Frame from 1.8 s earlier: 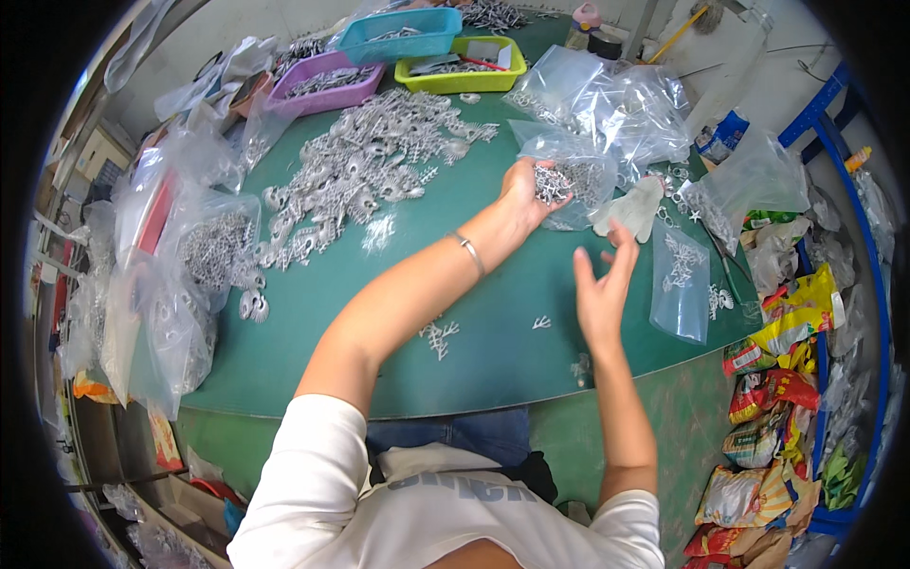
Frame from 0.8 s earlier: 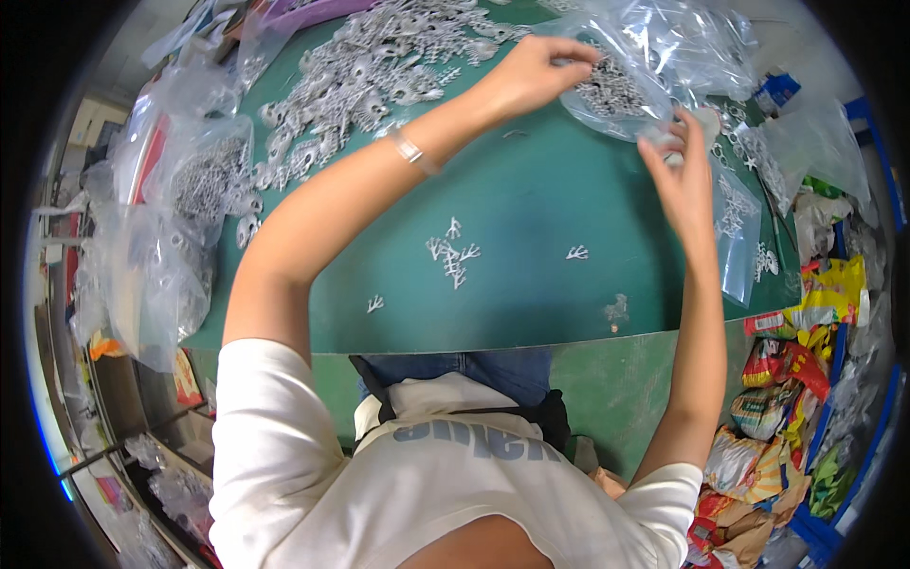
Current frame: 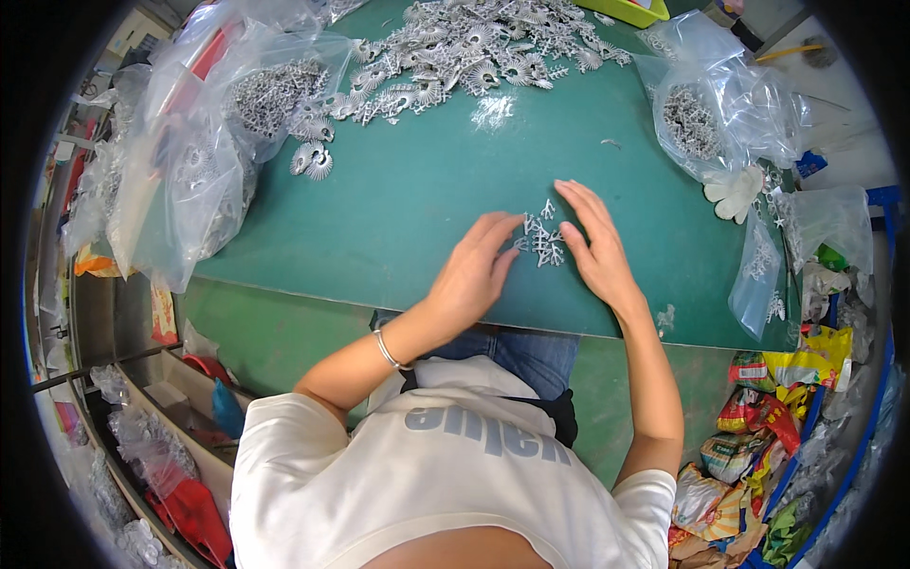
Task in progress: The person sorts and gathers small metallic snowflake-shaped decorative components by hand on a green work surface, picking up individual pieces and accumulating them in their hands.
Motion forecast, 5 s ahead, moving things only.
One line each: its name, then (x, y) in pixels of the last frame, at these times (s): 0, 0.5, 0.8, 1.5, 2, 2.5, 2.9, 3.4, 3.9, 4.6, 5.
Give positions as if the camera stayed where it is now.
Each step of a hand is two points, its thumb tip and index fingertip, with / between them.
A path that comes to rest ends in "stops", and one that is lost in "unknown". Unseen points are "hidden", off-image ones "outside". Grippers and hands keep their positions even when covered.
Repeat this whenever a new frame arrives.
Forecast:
small clear plastic bag: (755, 275) (755, 275) (755, 275) (753, 268) (756, 260) (767, 249) (731, 247) (739, 243) (737, 256) stops
small bunch of metal antler pieces: (543, 239) (523, 296) (593, 311) (714, 340) hidden hidden hidden hidden hidden hidden hidden
left hand: (510, 249)/(516, 228) (505, 304)/(543, 317) (523, 310)/(555, 325) (728, 330)/(729, 333) (749, 291)/(753, 252) (671, 225)/(683, 219) (590, 151)/(588, 132) (609, 136)/(603, 133) outside (482, 41)/(467, 25) (480, 88)/(481, 64)
right hand: (558, 232)/(557, 194) (518, 330)/(510, 303) (523, 370)/(519, 352) (764, 316)/(767, 316) (766, 314)/(768, 317) (801, 268)/(795, 277) (767, 277)/(766, 282) (737, 267)/(739, 263) (632, 252)/(634, 248) (514, 28)/(527, 7) (538, 78)/(539, 44)

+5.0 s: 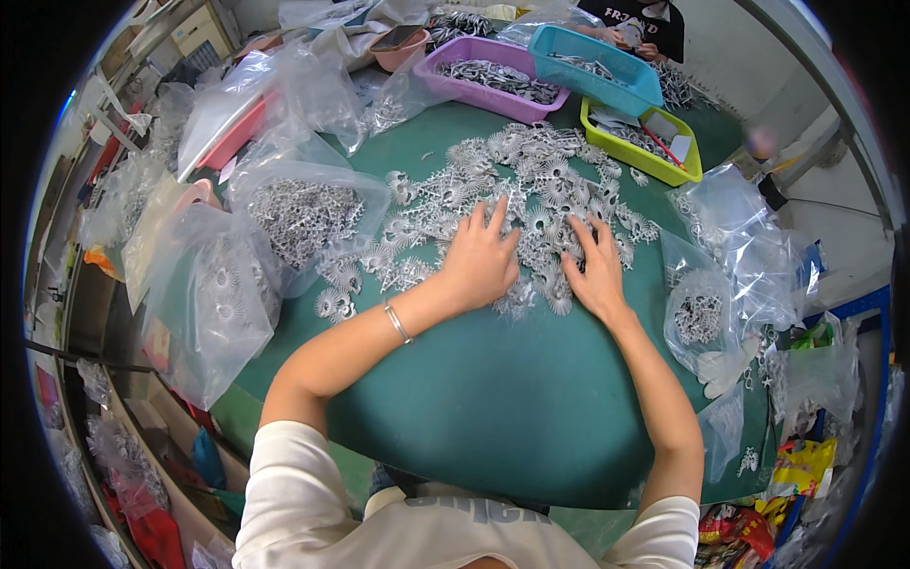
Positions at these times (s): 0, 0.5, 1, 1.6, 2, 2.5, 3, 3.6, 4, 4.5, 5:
left hand: (511, 261)/(516, 233) (506, 283)/(501, 233) (472, 381)/(494, 357) (452, 410)/(476, 386) (464, 299)/(461, 282) (469, 306)/(468, 298) (479, 328)/(484, 318) (473, 335)/(484, 326) (470, 336)/(479, 331) (462, 272)/(475, 267) (483, 281)/(490, 263)
right hand: (567, 255)/(575, 217) (534, 270)/(544, 239) (579, 362)/(590, 321) (559, 396)/(534, 377) (561, 291)/(562, 276) (559, 272)/(563, 264) (527, 299)/(531, 290) (529, 317)/(534, 285) (525, 317)/(519, 282) (567, 370)/(558, 344) (557, 403)/(556, 360)

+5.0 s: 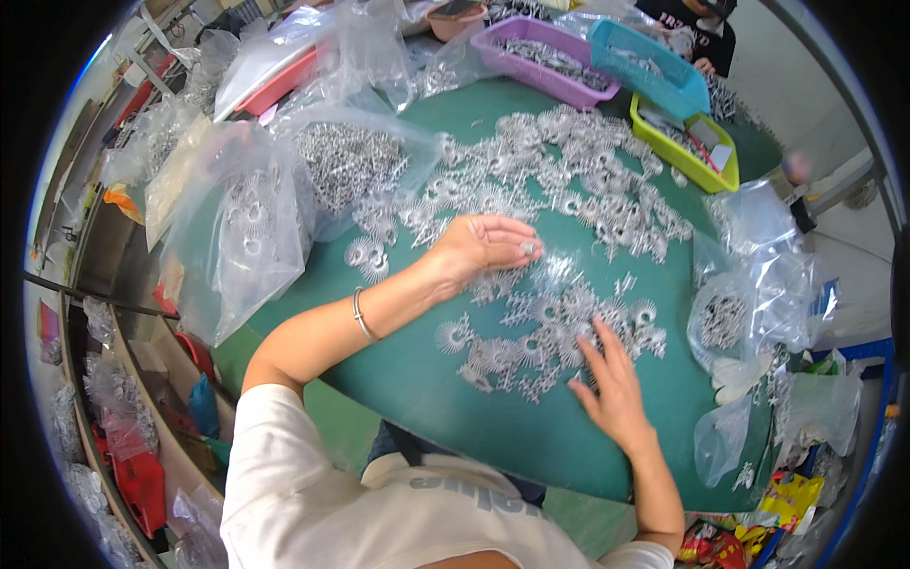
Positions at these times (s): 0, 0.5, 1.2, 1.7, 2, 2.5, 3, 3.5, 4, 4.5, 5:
handful of silver fan-shaped ornaments: hidden hidden hidden hidden (638, 369) (634, 396) (605, 399) (673, 411) (644, 412) (666, 411) (679, 415)
left hand: (524, 246)/(532, 231) (567, 100)/(566, 85) (460, 305)/(494, 282) (474, 376)/(494, 362) (450, 321)/(470, 294) (437, 325)/(487, 299) (544, 336)/(570, 315) (524, 361)/(553, 342) (537, 323)/(538, 322) (597, 322)/(604, 297) (575, 311)/(581, 291)
right hand: (577, 382)/(583, 338) (582, 376)/(593, 334) (624, 365)/(627, 347) (584, 362)/(590, 344) (636, 366)/(639, 353) (626, 390)/(630, 381) (594, 408)/(609, 389) (682, 402)/(682, 402) (627, 417)/(650, 405) (657, 393)/(664, 392) (685, 395)/(678, 392)

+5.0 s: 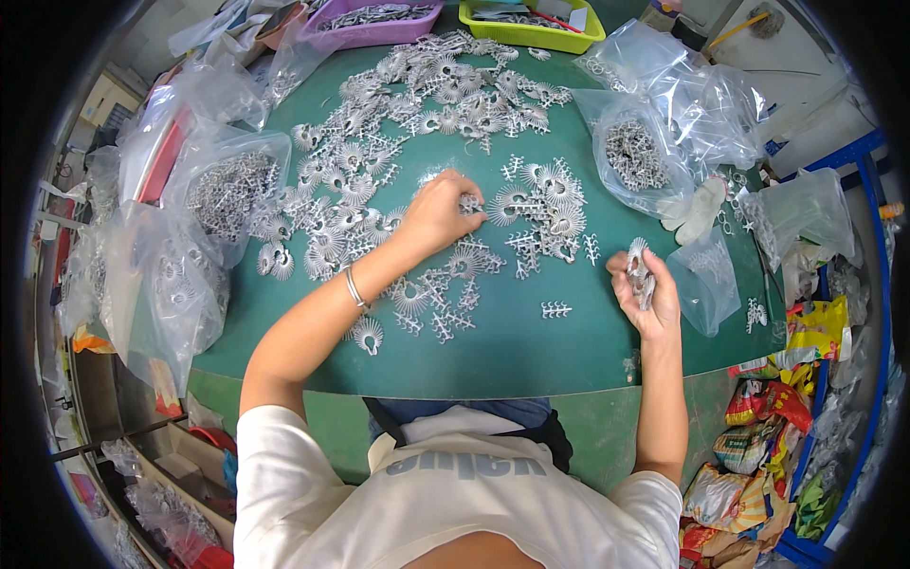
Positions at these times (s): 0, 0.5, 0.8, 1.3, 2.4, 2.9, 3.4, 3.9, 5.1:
handful of silver fan-shaped ornaments: (640, 273) (598, 222) (594, 224) (616, 250) (610, 262) (614, 213) (612, 212) (633, 231) (621, 254)
small stack of silver fan-shaped ornaments: (471, 205) (447, 195) (448, 200) (438, 174) (477, 226) (485, 229) (507, 206) (483, 172) (472, 179)
left hand: (478, 217)/(475, 196) (453, 169)/(469, 175) (469, 211)/(475, 196) (439, 196)/(447, 184) (482, 220)/(488, 218) (512, 231)/(519, 217) (507, 230)/(506, 204) (503, 165)/(511, 155) (478, 191)/(483, 177)
right hand: (635, 249)/(627, 250) (568, 228)/(589, 206) (570, 226)/(591, 215) (619, 226)/(615, 214) (587, 269)/(591, 248) (573, 211)/(580, 201) (607, 201)/(614, 203) (645, 209)/(632, 197) (630, 227)/(621, 220)

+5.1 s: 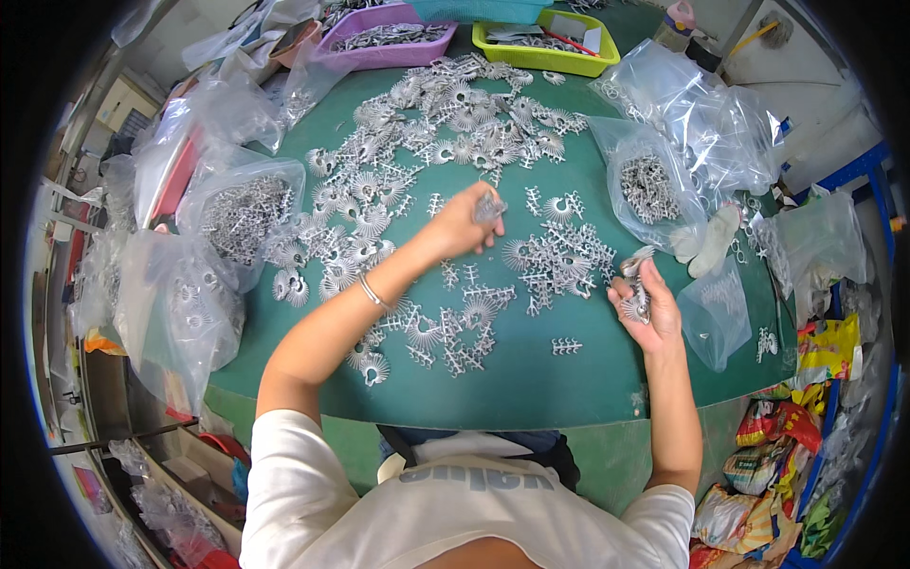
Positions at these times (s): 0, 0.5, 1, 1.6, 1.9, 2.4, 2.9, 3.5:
handful of silver fan-shaped ornaments: (634, 290) (619, 296) (610, 300) (499, 335) (466, 325) (171, 301) hidden hidden
small stack of silver fan-shaped ornaments: (489, 211) (519, 248) (513, 251) hidden hidden hidden hidden hidden
large clear bag of fan-shaped ornaments: (182, 310) (182, 310) (182, 310) (182, 310) (182, 310) (194, 294) (178, 317) (178, 317)
left hand: (495, 223)/(499, 209) (518, 265)/(523, 239) (525, 258)/(536, 240) (486, 283)/(525, 292) (448, 289)/(472, 279) (138, 286)/(145, 276) (110, 305)/(111, 295) (161, 244)/(158, 249)
right hand: (644, 263)/(636, 255) (619, 278)/(616, 270) (612, 269)/(601, 267) (491, 313)/(499, 281) (476, 316)/(480, 276) (475, 334)/(472, 319) (460, 343)/(457, 333) (458, 335)/(458, 328)

